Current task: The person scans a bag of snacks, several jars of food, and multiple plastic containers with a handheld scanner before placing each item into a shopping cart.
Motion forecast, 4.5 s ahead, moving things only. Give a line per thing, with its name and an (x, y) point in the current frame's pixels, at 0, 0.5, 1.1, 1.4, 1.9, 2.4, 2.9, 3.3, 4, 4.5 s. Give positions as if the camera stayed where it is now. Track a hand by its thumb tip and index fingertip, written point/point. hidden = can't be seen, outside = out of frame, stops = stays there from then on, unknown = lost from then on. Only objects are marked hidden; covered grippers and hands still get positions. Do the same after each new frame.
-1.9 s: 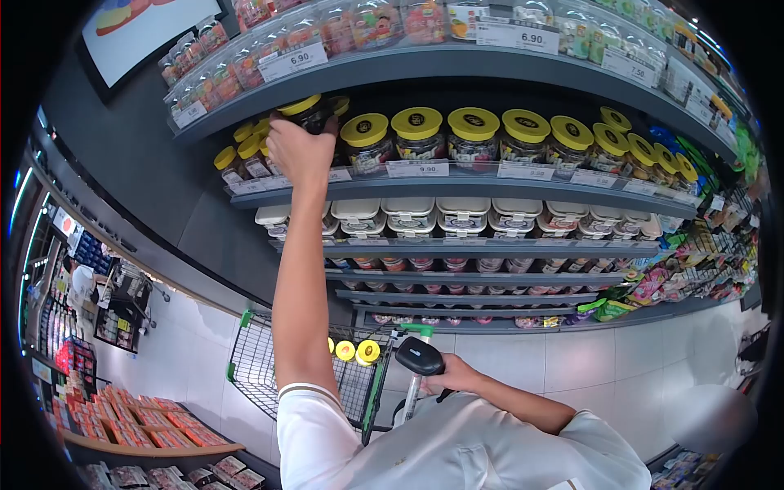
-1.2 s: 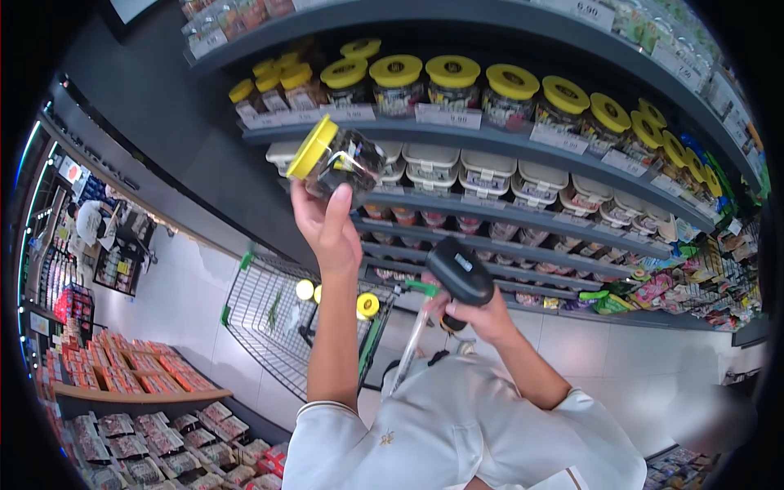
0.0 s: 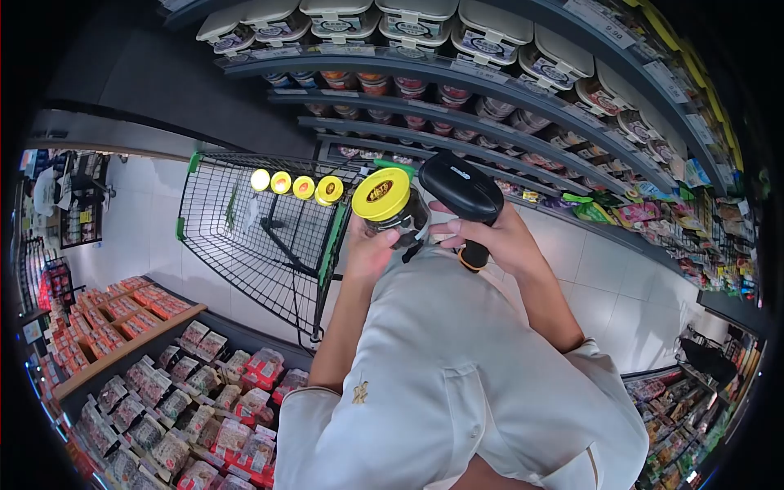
black handheld barcode scanner: (461, 190) (414, 195) (370, 236) (368, 237) (354, 239) (349, 240) (336, 243) (332, 242) (335, 225) (345, 189)
yellow-lidded jar of dark food: (388, 202) (380, 230) (296, 191) (302, 188) (295, 191) (280, 184) stops
clear plastic container with white lid: (223, 28) (223, 28) (223, 28) (223, 28) (223, 28) (223, 28) (223, 28) (225, 24) (215, 31) (215, 148)
left hand: (395, 234)/(379, 189) (353, 235)/(355, 209) (288, 191)/(284, 194) (297, 185)/(293, 183) (291, 185)/(291, 188) (293, 208)/(292, 210) (236, 61)/(191, 60) (245, 27)/(212, 21) (236, 29)/(202, 26) (203, 170)/(199, 152)
right hand: (451, 226)/(446, 198) (406, 234)/(406, 207) (369, 261)/(372, 233) (367, 259)/(371, 227) (365, 255)/(364, 231) (360, 259)/(356, 232) (350, 264)/(340, 235) (350, 261)/(336, 236) (357, 240)/(343, 225) (354, 217)/(351, 204)

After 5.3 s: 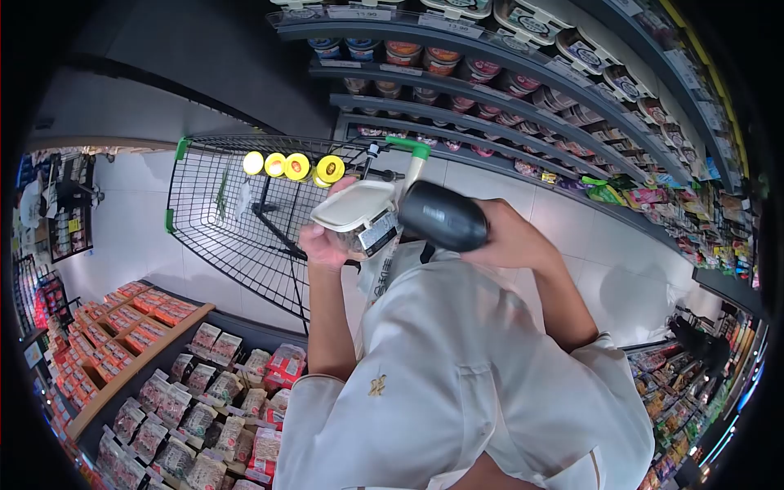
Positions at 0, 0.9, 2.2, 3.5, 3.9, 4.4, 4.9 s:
black handheld barcode scanner: (442, 217) (355, 176) (377, 194) (395, 211) (399, 210) (504, 165) (523, 258)
clear plastic container with white lid: (359, 217) (302, 212) (320, 204) (326, 198) stops
clear plastic container with white lid: hidden hidden hidden outside outside (395, 190) (406, 236)
left hand: (315, 225)/(350, 181) (291, 224)/(295, 207) (324, 208)/(323, 216) outside outside (357, 233)/(362, 167) (319, 233)/(396, 187)
right hand: (460, 252)/(448, 219) (357, 204)/(351, 192) (378, 211)/(372, 198) (410, 228)/(413, 227) (414, 229)/(413, 226) (505, 205)/(486, 186) (545, 285)/(535, 256)

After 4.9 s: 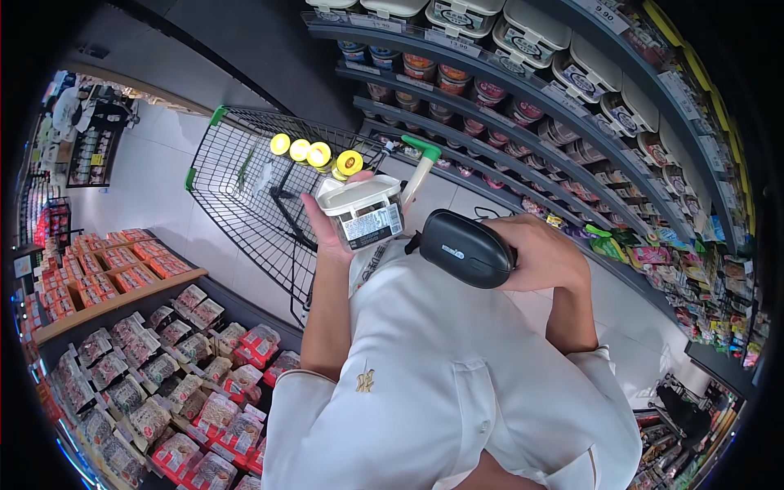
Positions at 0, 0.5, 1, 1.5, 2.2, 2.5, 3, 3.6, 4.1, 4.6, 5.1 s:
black handheld barcode scanner: (466, 249) (444, 187) (407, 170) (382, 198) (382, 202) (381, 200) (379, 202) (379, 204) (404, 213) (467, 203) (551, 213)
clear plastic container with white lid: (365, 212) (379, 198) (340, 203) (313, 200) (327, 194) (327, 194) (342, 196) stops
clear plastic container with white lid: (464, 1) (464, 1) (464, 1) (464, 1) (464, 1) (464, 1) (464, 1) (464, 1) (466, 1) (448, 85) (474, 197)
left hand: (295, 195)/(370, 172) (351, 218)/(369, 181) (328, 214)/(331, 194) (311, 208)/(307, 210) (324, 200)/(321, 196) (322, 199)/(318, 198) (313, 198)/(314, 200) (487, 36)/outside (500, 21)/outside (474, 120)/(427, 72) (454, 199)/(476, 166)
right hand: (486, 282)/(479, 250) (436, 224)/(432, 193) (399, 207)/(395, 179) (379, 225)/(378, 219) (377, 223)/(373, 209) (378, 220)/(373, 204) (374, 224)/(379, 219) (387, 225)/(392, 229) (414, 236)/(413, 237) (470, 234)/(463, 216) (536, 243)/(536, 221)

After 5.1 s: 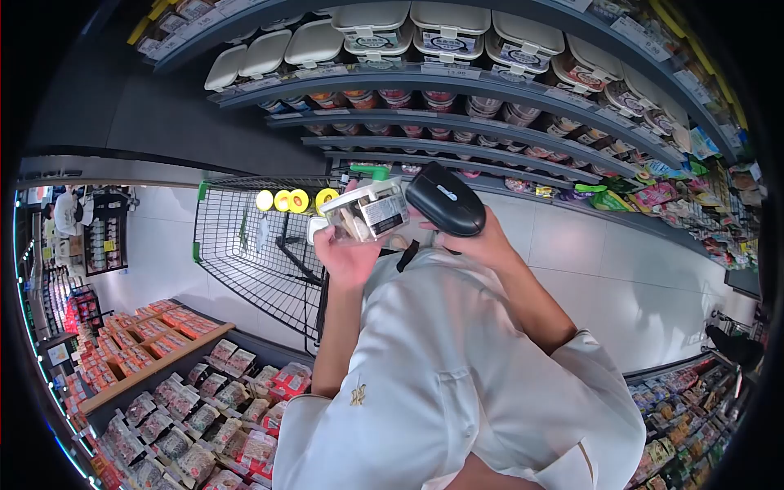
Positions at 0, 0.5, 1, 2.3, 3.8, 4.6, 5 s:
black handheld barcode scanner: (445, 200) (437, 254) (422, 208) (331, 240) (332, 246) (363, 255) (364, 256)
clear plastic container with white lid: (366, 212) (362, 224) (365, 229) (296, 239) hidden (333, 262) (333, 262)
left hand: (327, 225)/(357, 183) (308, 214)/(361, 188) (339, 253)/(349, 206) (292, 240)/(289, 251) (276, 178)/(265, 175) (348, 24)/(346, 36) (338, 22)/(345, 28)
right hand: (433, 238)/(431, 214) (454, 288)/(444, 251) (414, 247)/(411, 216) (329, 258)/(329, 248) (335, 262)/(347, 264) (383, 274)/(382, 268) (383, 274)/(383, 267)

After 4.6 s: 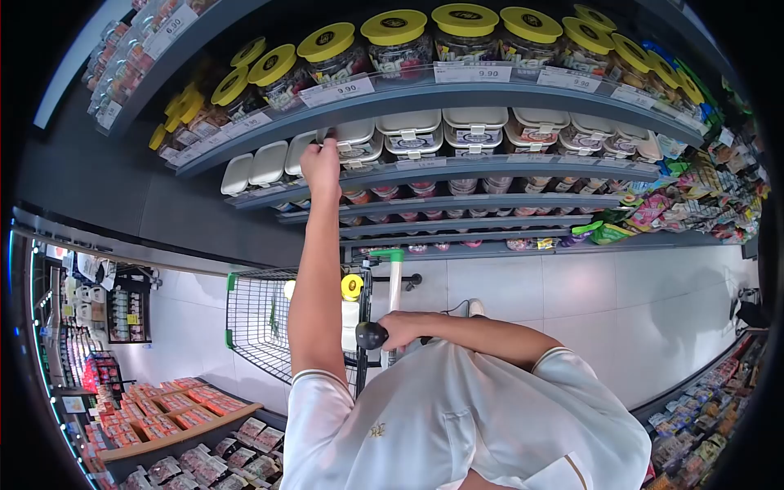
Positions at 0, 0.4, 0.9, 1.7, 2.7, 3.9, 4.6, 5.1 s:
black handheld barcode scanner: (371, 334) (372, 335) (372, 334) (433, 342) (439, 300) (384, 357) (376, 356) (372, 354)
clear plastic container with white lid: (352, 134) (350, 134) (319, 163) (360, 342) (420, 350) (355, 345) stops
left hand: (330, 138)/(331, 149) (321, 137)/(327, 143) (284, 176)/(291, 167) (344, 315)/(360, 315) (398, 349)/(400, 339) (340, 343)/(336, 338) stops
right hand: (389, 349)/(388, 343) (390, 349)/(390, 343) (389, 349)/(385, 342) (460, 351)/(435, 335) (449, 328)/(438, 318) (388, 371)/(378, 346) (380, 369)/(371, 346) (376, 364)/(367, 344)

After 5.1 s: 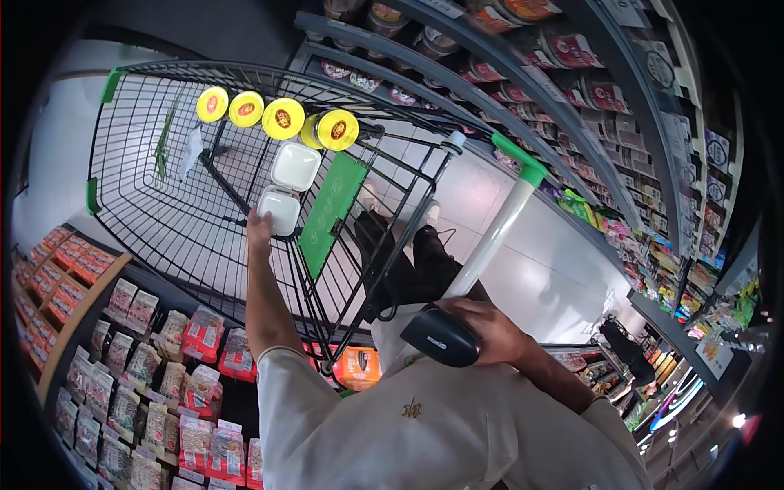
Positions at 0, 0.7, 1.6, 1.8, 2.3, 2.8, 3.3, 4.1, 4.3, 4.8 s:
black handheld barcode scanner: (441, 336) (481, 331) (538, 336) (548, 336) (553, 322) (648, 346) (625, 372) (594, 303) (525, 284) (525, 280)
clear plastic container with white lid: (279, 212) (313, 220) stops
clear plastic container with white lid: hidden (697, 104) (702, 91) (692, 76) (708, 83) (558, 303) (530, 317) (455, 299) (308, 225) (288, 167)
left hand: (268, 211)/(262, 203) (498, 199)/(493, 171) (744, 153)/(725, 114) (735, 129)/(718, 93) unknown
right hand: (444, 355)/(433, 314) (491, 352)/(491, 330) (544, 346)/(536, 330) (552, 349)/(544, 331) (554, 339)/(550, 319) (632, 365)/(644, 350) (630, 375)/(634, 368) (579, 340)/(574, 319) (528, 320)/(520, 305) (521, 317)/(515, 291)

